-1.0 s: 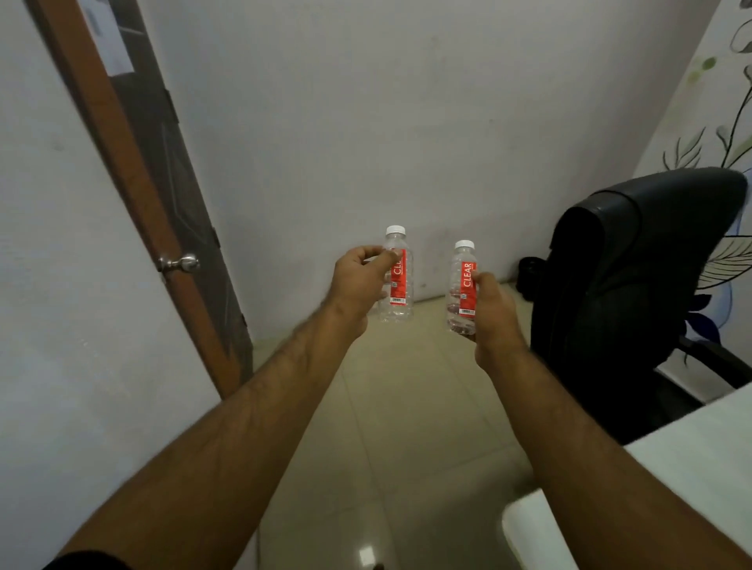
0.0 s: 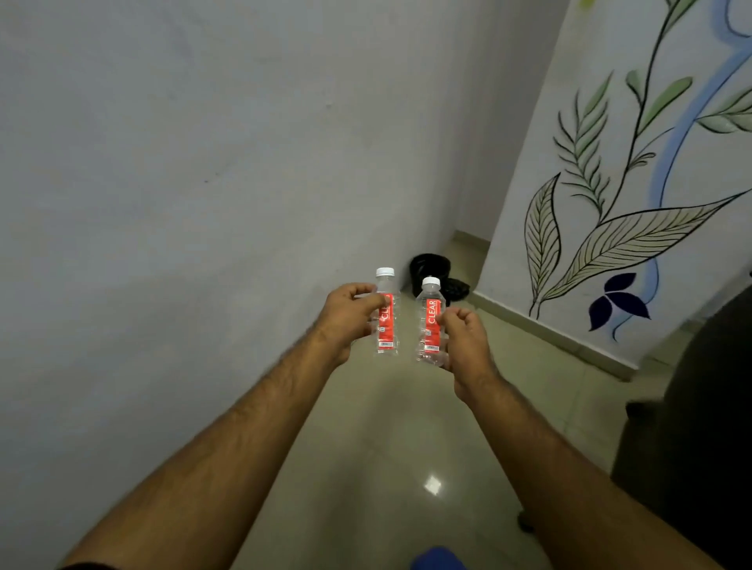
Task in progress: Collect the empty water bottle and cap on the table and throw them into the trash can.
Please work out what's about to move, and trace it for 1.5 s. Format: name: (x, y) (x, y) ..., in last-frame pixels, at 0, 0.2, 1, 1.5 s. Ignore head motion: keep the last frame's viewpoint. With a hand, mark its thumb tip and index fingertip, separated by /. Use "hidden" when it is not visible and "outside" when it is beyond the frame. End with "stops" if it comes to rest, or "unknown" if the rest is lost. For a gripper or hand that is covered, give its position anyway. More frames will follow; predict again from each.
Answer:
clear plastic bottle with red label and white cap: (385, 314) (412, 259) (427, 208) (430, 253)
clear plastic bottle with red label and white cap: (430, 322) (437, 265) (437, 210) (438, 253)
left hand: (387, 297)/(381, 291) (414, 243)/(412, 244) (430, 205)/(430, 209) (431, 250)/(431, 254)
right hand: (440, 315)/(440, 313) (443, 258)/(444, 260) (441, 207)/(442, 210) (439, 250)/(436, 254)

